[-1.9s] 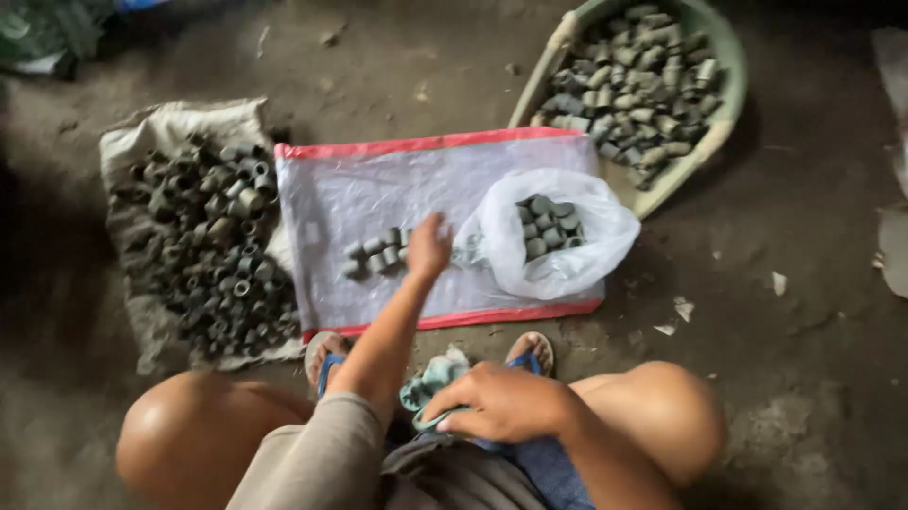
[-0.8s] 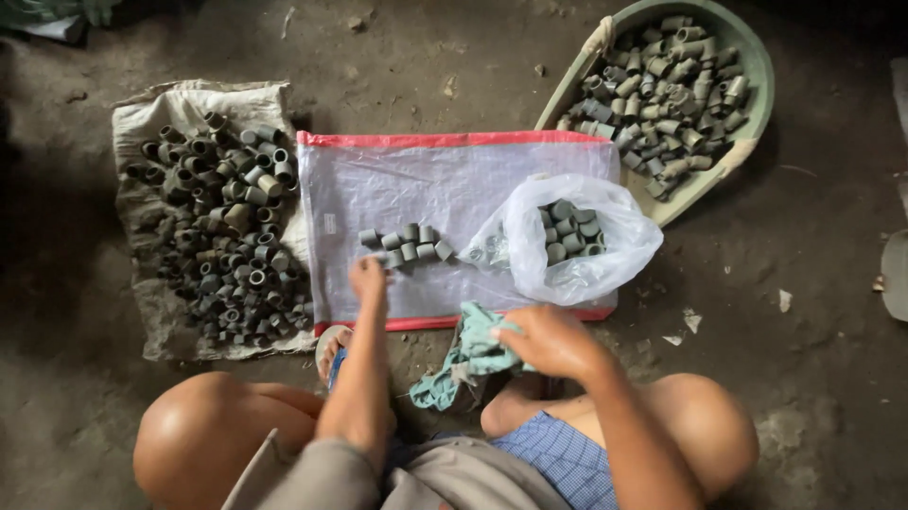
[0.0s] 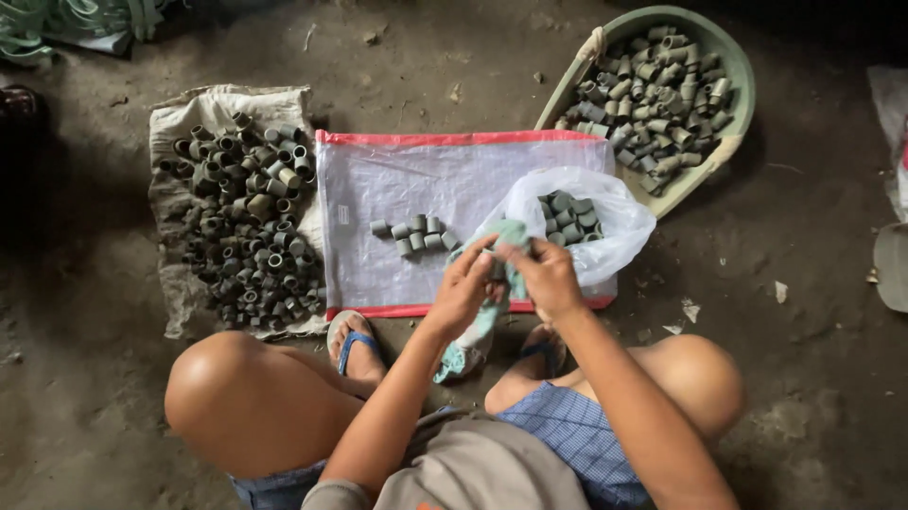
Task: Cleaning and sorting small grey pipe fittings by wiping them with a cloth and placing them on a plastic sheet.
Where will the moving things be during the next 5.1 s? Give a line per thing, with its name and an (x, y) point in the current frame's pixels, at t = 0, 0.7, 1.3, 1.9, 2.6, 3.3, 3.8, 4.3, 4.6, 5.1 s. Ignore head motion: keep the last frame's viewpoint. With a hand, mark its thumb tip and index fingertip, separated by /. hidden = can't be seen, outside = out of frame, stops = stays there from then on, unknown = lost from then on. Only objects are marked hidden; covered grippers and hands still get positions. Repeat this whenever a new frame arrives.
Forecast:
light green cloth rag: (487, 283) (480, 293) (491, 330) (477, 317) (478, 286) (482, 297) (484, 289) (476, 295) (471, 323) (469, 308)
small grey pipe fitting: (491, 259) (517, 279) (606, 213) hidden hidden hidden hidden hidden hidden hidden
small grey pipe fitting: (404, 248) (404, 248) (404, 248) (400, 246) (466, 252) (472, 265) (499, 266) (459, 248) (480, 249) hidden
left hand: (488, 256)/(497, 237) (491, 277)/(480, 271) (554, 226)/(529, 203) (418, 259)/(407, 239) (460, 244)/(474, 242) (486, 263)/(467, 255) (515, 281)/(492, 266) (474, 254)/(455, 233) (501, 258)/(484, 238) (444, 219)/(439, 214)
right hand: (491, 243)/(503, 259) (491, 272)/(498, 295) (489, 372)/(497, 365) (485, 365)/(507, 360) (495, 267)/(485, 264) (480, 257)/(484, 274) (508, 254)/(503, 265) (484, 286)/(477, 297) (479, 352)/(482, 358) (487, 346)/(499, 352)

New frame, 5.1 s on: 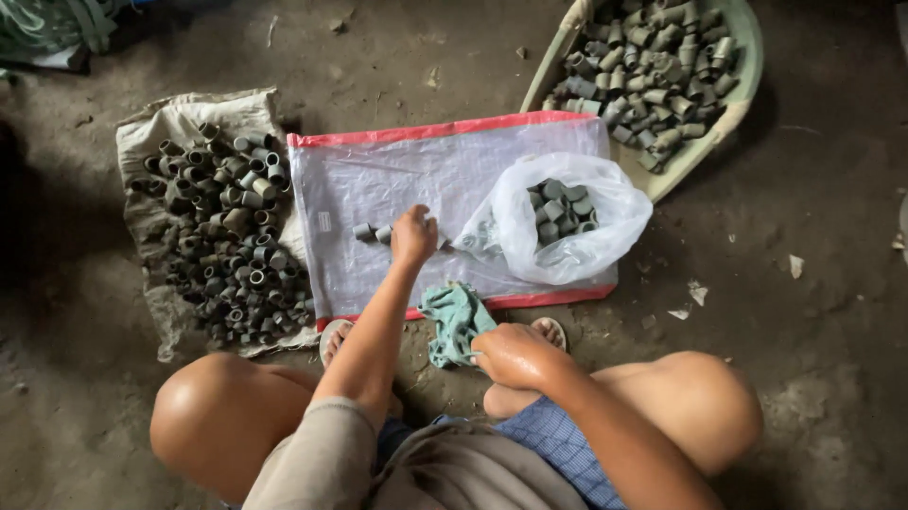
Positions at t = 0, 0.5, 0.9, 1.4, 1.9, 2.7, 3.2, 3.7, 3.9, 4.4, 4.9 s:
light green cloth rag: (455, 320) (457, 305) (461, 293) (461, 317) (459, 296) (461, 284) (462, 311) (460, 302) (453, 304) (462, 283) (459, 329)
small grey pipe fitting: (424, 237) (423, 233) (458, 256) (460, 282) (448, 282) (455, 270) (459, 243) hidden hidden hidden hidden
small grey pipe fitting: (407, 242) (407, 242) (407, 242) (407, 242) (407, 242) (407, 242) (407, 242) (407, 243) (406, 243) (437, 241) (465, 310)
left hand: (433, 217)/(427, 211) (445, 244)/(445, 241) (474, 268)/(461, 247) (456, 269)/(479, 252) (474, 275)/(461, 253) (465, 265)/(465, 269) (484, 247)/(452, 228) (428, 219)/(422, 213) (420, 256)/(421, 249) (445, 252)/(431, 241) (471, 315)/(477, 314)
right hand: (476, 360)/(490, 363) (479, 348)/(489, 343) (478, 268)/(469, 255) (466, 301)/(486, 308) (473, 278)/(457, 289) (466, 264)/(457, 279) (474, 328)/(481, 337) (477, 359)/(485, 354) (464, 360)/(477, 355) (492, 280)/(479, 271) (474, 326)/(482, 320)

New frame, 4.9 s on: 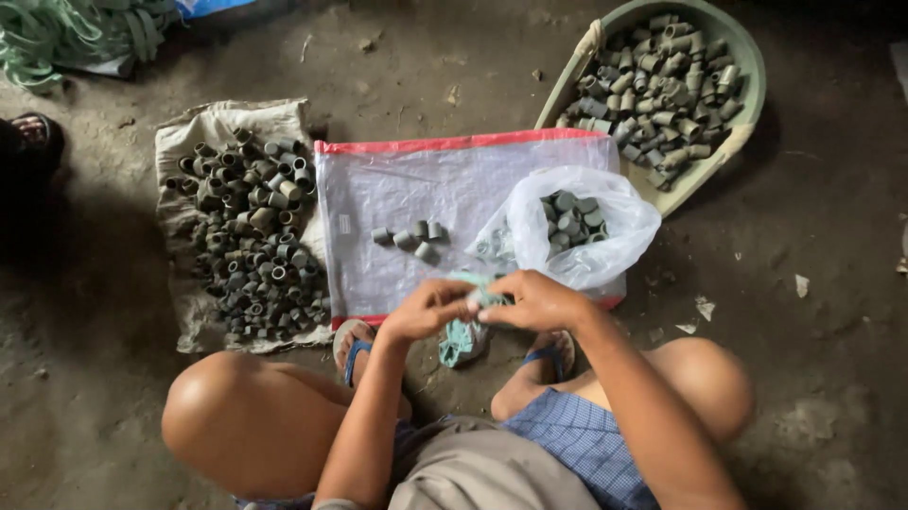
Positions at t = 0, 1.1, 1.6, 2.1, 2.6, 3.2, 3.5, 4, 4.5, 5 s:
light green cloth rag: (467, 319) (479, 261) (470, 326) (467, 302) (457, 289) (464, 310) (472, 327) (478, 292) (486, 290) (463, 311)
small grey pipe fitting: (474, 299) (477, 270) (473, 266) hidden hidden hidden hidden hidden hidden hidden
small grey pipe fitting: (426, 252) (426, 252) (426, 252) (419, 250) (414, 248) (456, 262) (470, 290) (470, 252) (470, 258) (453, 267)
left hand: (479, 306)/(484, 306) (494, 275)/(487, 277) (484, 266)/(464, 257) (425, 218)/(422, 229) (425, 254)/(418, 232) (445, 253)/(458, 269) (476, 271)/(477, 328) (451, 246)/(459, 250) (448, 253)/(459, 257) (433, 236)/(451, 245)
right hand: (481, 316)/(489, 312) (493, 252)/(485, 268) (463, 361)/(474, 358) (457, 348)/(483, 353) (446, 333)/(475, 326) (460, 285)/(472, 291) (467, 313)/(479, 307) (475, 259)/(472, 276) (494, 247)/(496, 275) (464, 292)/(474, 296)

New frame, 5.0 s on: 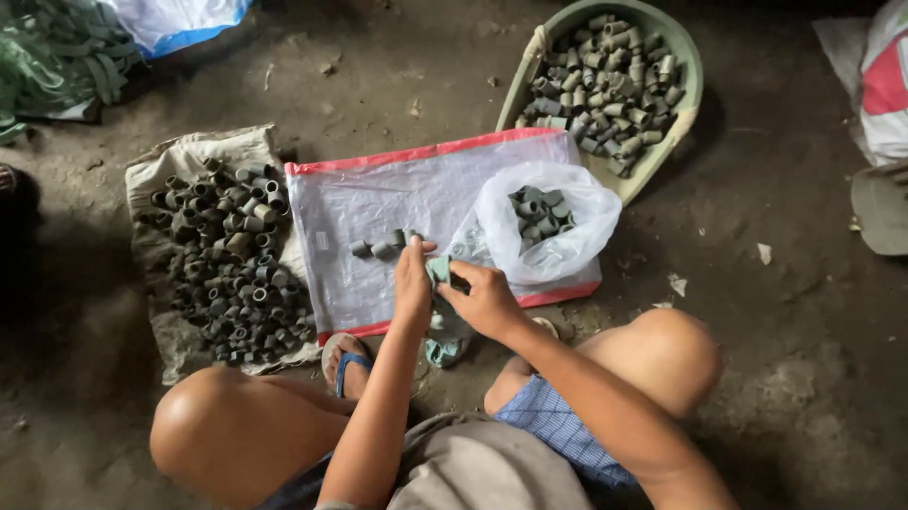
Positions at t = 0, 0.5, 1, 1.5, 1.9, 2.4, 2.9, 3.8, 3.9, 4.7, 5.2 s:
light green cloth rag: (444, 305) (449, 340) (454, 330) (449, 322) (435, 309) (437, 298) (437, 325) (446, 302) (447, 299) (449, 320) (436, 314)
small grey pipe fitting: (433, 268) (453, 297) (446, 292) hidden hidden hidden hidden hidden hidden hidden hidden
small grey pipe fitting: (397, 238) (397, 238) (397, 238) (397, 238) (394, 238) (404, 237) (438, 266) (405, 252) (423, 248) hidden hidden
left hand: (409, 238)/(428, 246) (461, 272)/(464, 275) (434, 267)/(453, 277) (429, 253)/(418, 250) (418, 254)/(411, 238) (427, 235)/(409, 238) (438, 252)/(453, 266) (431, 256)/(418, 258) (449, 257)/(434, 256) (470, 234)/(455, 223) (426, 256)/(415, 241)
right hand: (443, 287)/(453, 289) (449, 330)/(453, 333) (464, 349)/(462, 341) (469, 363)/(472, 359) (455, 345)/(472, 341) (456, 287)/(463, 298) (446, 304)/(456, 304) (461, 263)/(453, 267) (463, 254)/(451, 254) (459, 360)/(465, 346) (433, 320)/(456, 316)

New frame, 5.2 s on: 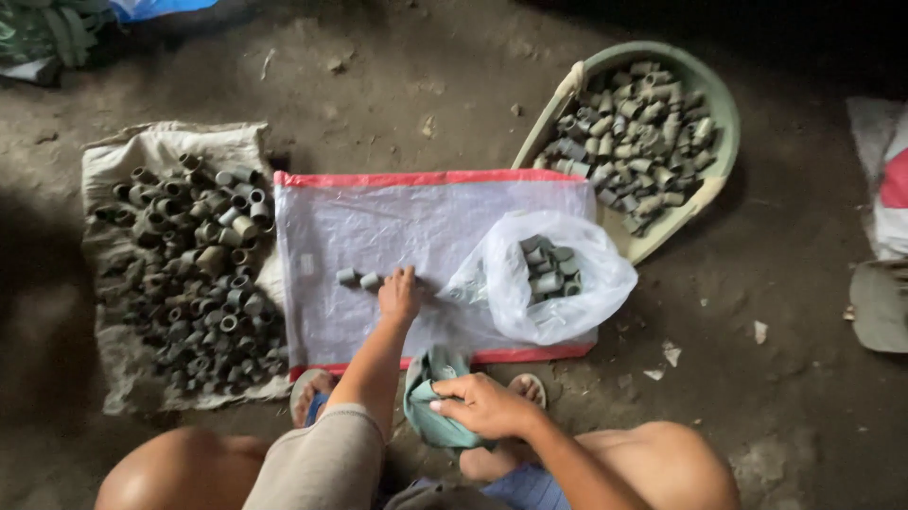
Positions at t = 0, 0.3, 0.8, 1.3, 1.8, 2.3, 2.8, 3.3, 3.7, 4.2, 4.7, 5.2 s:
light green cloth rag: (437, 399) (463, 366) (444, 405) (453, 375) (469, 374) (455, 401) (442, 378) (460, 352) (461, 370) (463, 400) (462, 384) (455, 414)
small grey pipe fitting: (413, 283) (433, 288) (466, 352) (445, 334) (458, 352) (490, 310) hidden hidden hidden hidden hidden hidden
small grey pipe fitting: (372, 282) (372, 282) (372, 282) (372, 282) (372, 282) (372, 282) (368, 279) (441, 307) (451, 333) (452, 365) (450, 353) (436, 324)
left hand: (423, 289)/(413, 271) (433, 291)/(430, 276) (461, 330)/(477, 319) (448, 316)/(435, 311) (474, 339)/(454, 340) (506, 299)/(475, 282) (377, 297)/(375, 282) (434, 303)/(452, 294) (432, 316)/(458, 309) (440, 342)/(471, 323) (440, 317)/(438, 331) (453, 321)/(425, 301)
right hand: (433, 404)/(460, 406) (467, 334)/(472, 352) (466, 372)/(477, 373) (457, 349)/(452, 344) (473, 338)/(467, 343) (448, 430)/(451, 427) (439, 417)/(431, 399) (470, 326)/(468, 309) (459, 346)/(465, 325) (451, 370)/(470, 378) (461, 355)/(466, 365) (459, 393)/(458, 395)

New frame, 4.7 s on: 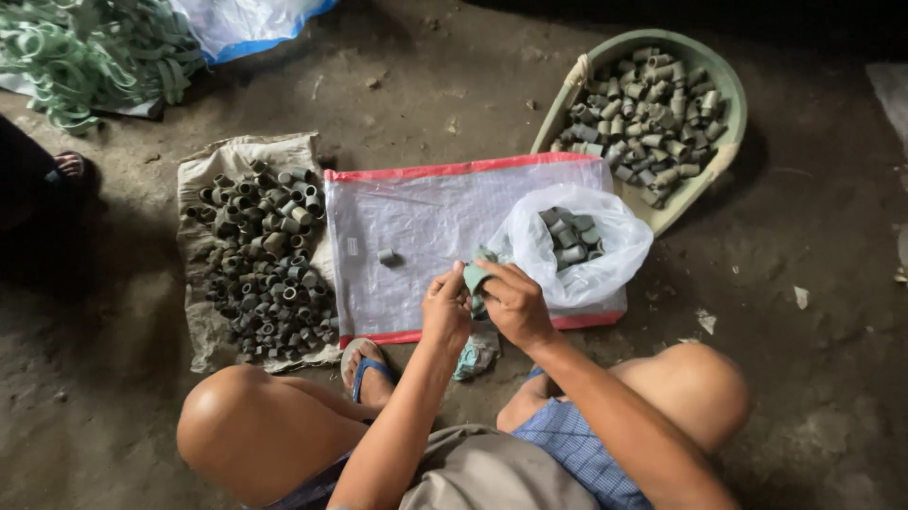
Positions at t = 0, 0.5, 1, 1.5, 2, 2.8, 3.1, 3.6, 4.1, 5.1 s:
light green cloth rag: (477, 309) (476, 352) (474, 337) (476, 323) (479, 308) (486, 318) (486, 311) (488, 316) (487, 326) (474, 332)
small grey pipe fitting: (467, 288) (457, 271) hidden hidden hidden hidden hidden hidden hidden hidden
small grey pipe fitting: (387, 256) (387, 256) (387, 256) (385, 265) (481, 269) (481, 275) (481, 275) (479, 282) (543, 230) hidden
left hand: (459, 265)/(458, 279) (473, 277)/(448, 261) (448, 253)/(449, 246) (391, 276)/(385, 267) (472, 268)/(483, 262) (479, 277)/(479, 260) (471, 279)/(458, 281) (486, 276)/(476, 280) (554, 237)/(526, 215) (472, 282)/(472, 290)
right hand: (475, 284)/(479, 292) (478, 332)/(478, 337) (482, 351)/(487, 360) (487, 337)/(488, 344) (490, 285)/(495, 275) (511, 262)/(502, 265) (471, 287)/(481, 294) (493, 298)/(500, 304) (471, 359)/(468, 364) (493, 352)/(478, 350)

